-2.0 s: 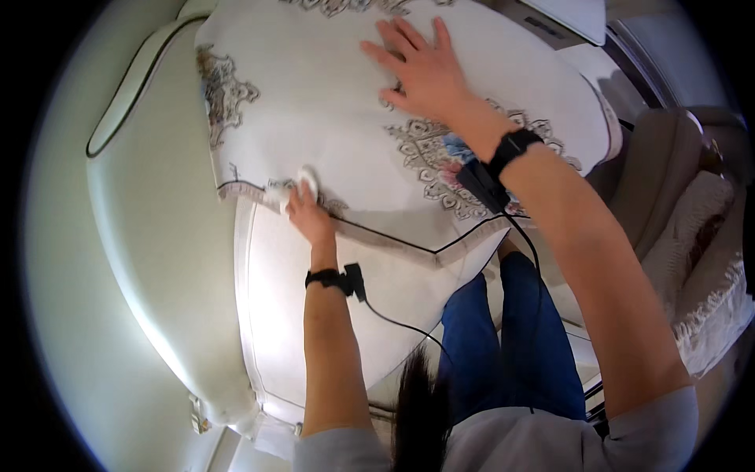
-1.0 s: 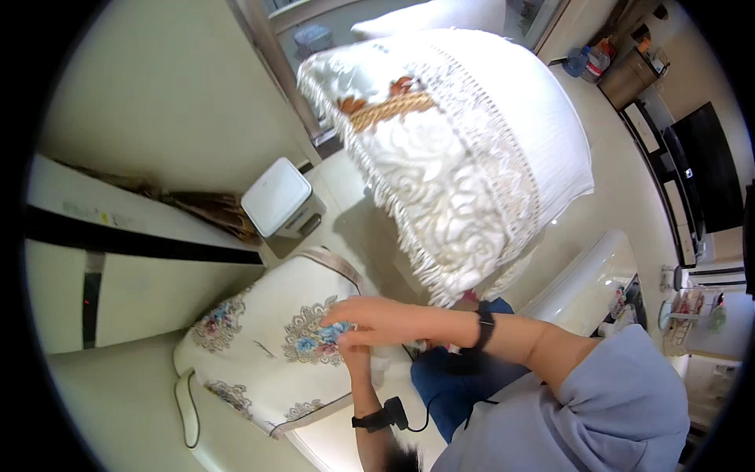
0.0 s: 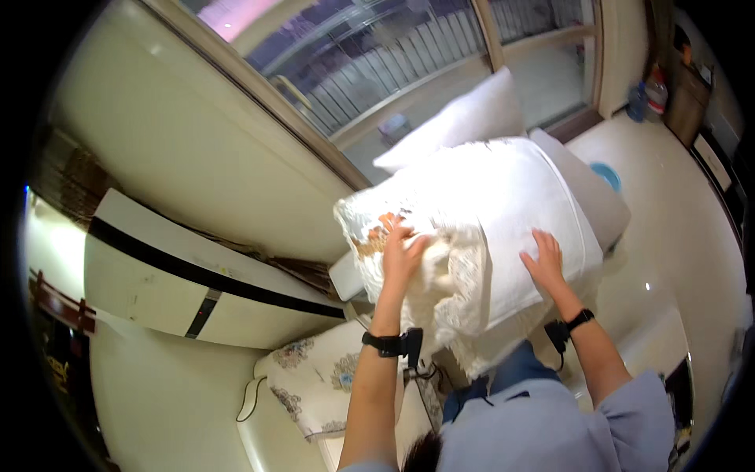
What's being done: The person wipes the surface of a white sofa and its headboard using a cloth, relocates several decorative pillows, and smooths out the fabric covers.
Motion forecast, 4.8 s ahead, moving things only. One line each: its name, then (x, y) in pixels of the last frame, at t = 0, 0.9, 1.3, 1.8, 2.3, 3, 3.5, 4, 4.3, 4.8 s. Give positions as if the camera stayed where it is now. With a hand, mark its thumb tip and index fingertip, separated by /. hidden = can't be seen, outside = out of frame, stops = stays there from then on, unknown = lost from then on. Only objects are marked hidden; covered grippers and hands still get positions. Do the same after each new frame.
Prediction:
small white wiping cloth: (433, 269) (422, 343) (418, 392) outside outside outside outside outside outside outside
large silver pillow with brown floral pattern: (407, 254) (414, 260) (384, 271) (241, 430) outside outside outside outside outside outside
white lace-edged embroidered cover: (519, 218) (520, 175) (563, 157) (433, 232) (369, 343) (347, 383) (264, 429) (330, 393) (286, 456) (286, 456)
left hand: (422, 238)/(410, 232) (402, 300)/(399, 292) (411, 356)/(407, 346) outside outside outside outside outside outside outside
right hand: (522, 256)/(533, 230) (575, 195)/(569, 197) (548, 200)/(544, 202) (383, 243)/(386, 238) (287, 258)/(287, 256) (271, 313)/(269, 310) (174, 348)/(173, 345) (290, 334)/(290, 330) (276, 438)/(266, 430) outside

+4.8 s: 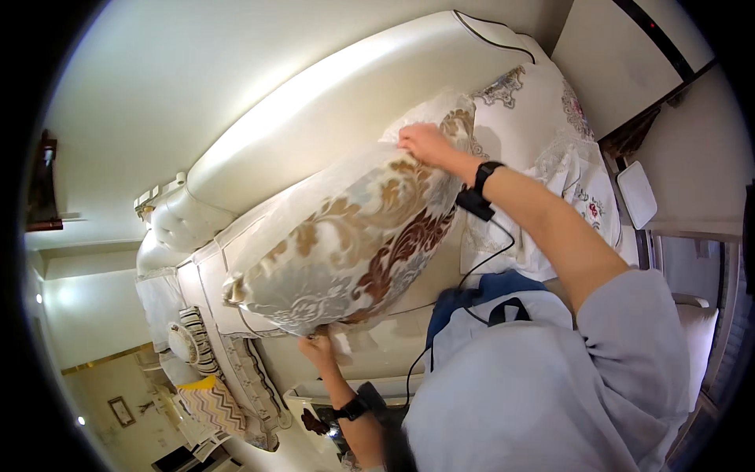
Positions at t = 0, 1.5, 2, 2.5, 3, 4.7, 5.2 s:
small white wiping cloth: (340, 342) (336, 147) (326, 114) (323, 128) (336, 135) (559, 394) (578, 400)
large silver pillow with brown floral pattern: (360, 236) (402, 120) (401, 106) (396, 113) (402, 112) (394, 100) (394, 100)
large silver pillow with brown floral pattern: (533, 211) (533, 211) (533, 211) (533, 211) (533, 211) (661, 383) (680, 416)
left hand: (322, 324)/(316, 320) (340, 124)/(320, 111) (320, 79)/(309, 79) (312, 95)/(301, 93) (326, 104)/(313, 97) (639, 323)/(637, 311) (657, 397)/(665, 387)
right hand: (397, 146)/(401, 142) (451, 66)/(452, 47) (461, 56)/(468, 46) (445, 56)/(454, 49) (449, 59)/(455, 43) (575, 382)/(573, 379) (591, 389)/(587, 388)

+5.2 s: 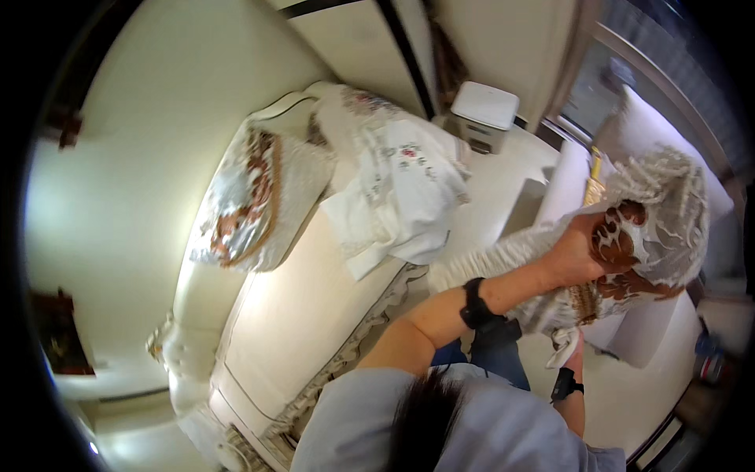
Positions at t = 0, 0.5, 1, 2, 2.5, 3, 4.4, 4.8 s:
small white wiping cloth: (564, 347) (417, 348) (265, 293) (206, 316) (179, 310) (179, 284) (229, 265) (223, 242)
large silver pillow with brown floral pattern: (257, 198) (257, 198) (257, 198) (257, 198) (257, 198) (257, 198) (265, 202) (277, 201)
large silver pillow with brown floral pattern: (602, 248) (136, 388) (215, 352) (225, 367) (197, 355) (201, 317) (215, 296) (215, 296)
left hand: (610, 264)/(606, 237) (197, 375)/(175, 351) (228, 386)/(222, 380) (240, 420)/(238, 419) (198, 394)/(196, 394) (192, 334)/(193, 337) (207, 323)/(204, 321) (205, 288)/(190, 293)
right hand: (571, 324)/(567, 326) (401, 324)/(399, 317) (267, 303)/(256, 281) (205, 317)/(202, 312) (180, 310)/(176, 308) (176, 285)/(172, 279) (224, 263)/(223, 256) (216, 222)/(207, 214)

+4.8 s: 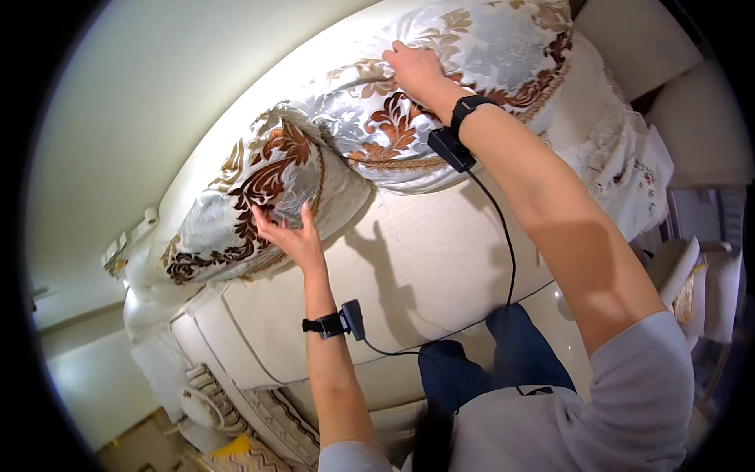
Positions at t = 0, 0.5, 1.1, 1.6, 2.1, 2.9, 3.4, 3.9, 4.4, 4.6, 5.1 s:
small white wiping cloth: (441, 131) (454, 67) (459, 93) (485, 157) (535, 233) (534, 262) (371, 392) (316, 447) (260, 430) (239, 423) (222, 416)
large silver pillow with brown floral pattern: (436, 94) (428, 106) (434, 123) (465, 83) stops
large silver pillow with brown floral pattern: (260, 201) (242, 210) (255, 217) stops
left hand: (304, 204)/(255, 205) (262, 130)/(253, 135) (344, 214)/(337, 212) (391, 237)/(386, 242) (386, 224)/(364, 212) (470, 283)/(450, 264) (373, 400)/(357, 385) (317, 458)/(304, 447) (268, 445)/(267, 439) (249, 444)/(251, 438) (226, 433)/(229, 430)
right hand: (396, 75)/(381, 50) (447, 40)/(435, 33) (439, 56)/(428, 44) (481, 137)/(481, 126) (529, 233)/(542, 220) (534, 237)/(537, 232) (361, 390)/(361, 387) (310, 442)/(312, 437) (246, 426)/(251, 425) (229, 422)/(231, 421) (214, 415)/(215, 408)

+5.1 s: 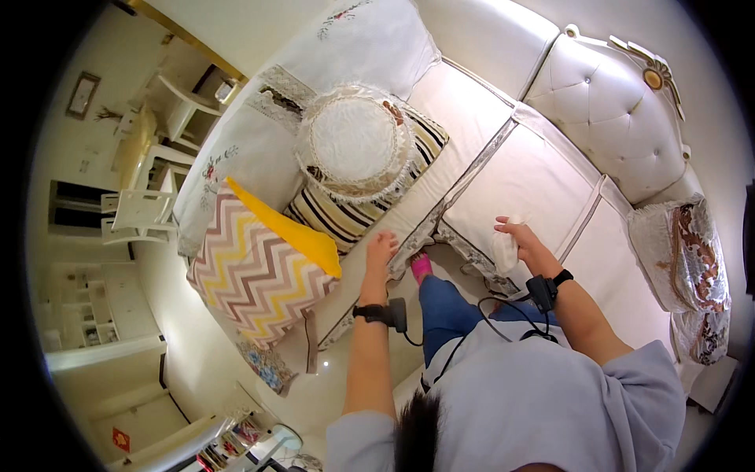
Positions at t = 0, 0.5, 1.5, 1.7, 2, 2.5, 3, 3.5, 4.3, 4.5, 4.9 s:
small white wiping cloth: (505, 248) (440, 237) (415, 188) (420, 191) (510, 241) (527, 250) (611, 335) (579, 241) (530, 149) (491, 146) (521, 176)
round white fringed cushion: (355, 142) (355, 142) (368, 150) (374, 148) (458, 182) (500, 204) (600, 271) stops
long striped pillow: (348, 210) (348, 210) (348, 210) (348, 210) (376, 158) (397, 153) (445, 107) (454, 111) stops
left hand: (384, 233)/(389, 234) (305, 166)/(297, 183) (296, 181)/(295, 183) (294, 184)/(291, 181) (337, 170)/(326, 162) (355, 179)/(347, 176) (387, 108)/(373, 103) (449, 145)/(450, 131) (477, 180)/(479, 169) (471, 183)/(472, 174) (460, 190)/(457, 187)
right hand: (492, 228)/(489, 220) (430, 219)/(434, 215) (402, 174)/(403, 174) (413, 177)/(412, 174) (510, 221)/(506, 219) (529, 235)/(531, 229) (625, 316)/(623, 315) (580, 224)/(584, 231) (531, 154)/(531, 143) (487, 153)/(484, 148) (513, 190)/(518, 178)

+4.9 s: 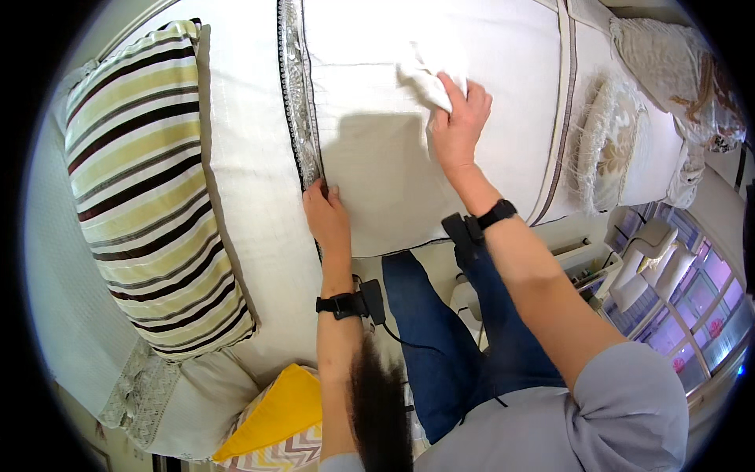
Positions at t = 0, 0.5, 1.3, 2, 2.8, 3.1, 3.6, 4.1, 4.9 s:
small white wiping cloth: (431, 73) (392, 94) (381, 167) (354, 223) (407, 192) (525, 193) (587, 138) (568, 207) (589, 260)
round white fringed cushion: (611, 142) (611, 142) (611, 142) (611, 142) (611, 142) (611, 142) (611, 142) (611, 142) (676, 199)
long striped pillow: (153, 195) (153, 195) (153, 195) (153, 195) (223, 204) (693, 74) (638, 13) (655, 24) (678, 35)
left hand: (337, 183)/(326, 176) (337, 193)/(323, 178) (350, 221)/(334, 202) (239, 247)/(224, 231) (217, 350)/(179, 332) (690, 235)/(726, 186) unknown
right hand: (434, 114)/(429, 86) (415, 109)/(404, 76) (385, 210)/(374, 191) (384, 245)/(366, 224) (415, 209)/(409, 175) (532, 164)/(529, 128) (589, 148)/(581, 121) (587, 190)/(568, 185) (609, 222)/(591, 212)

